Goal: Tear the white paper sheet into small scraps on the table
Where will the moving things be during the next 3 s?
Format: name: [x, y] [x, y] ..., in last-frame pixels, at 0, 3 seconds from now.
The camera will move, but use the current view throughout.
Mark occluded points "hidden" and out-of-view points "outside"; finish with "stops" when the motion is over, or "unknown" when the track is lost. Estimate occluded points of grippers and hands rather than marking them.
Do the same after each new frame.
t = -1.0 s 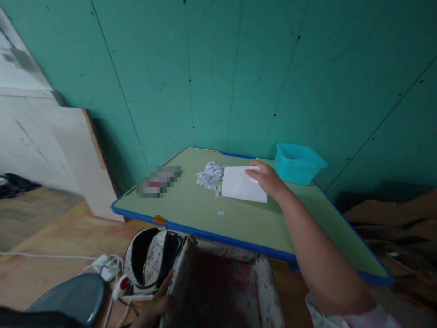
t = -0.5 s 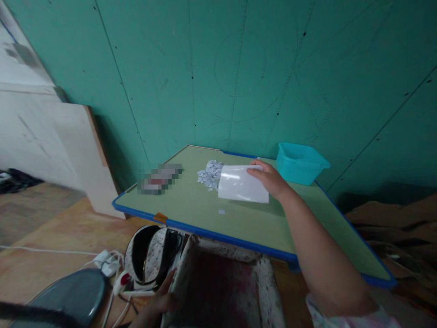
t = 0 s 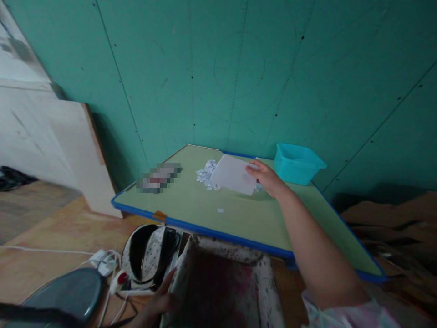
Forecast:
white paper sheet: [235, 174] [240, 182]

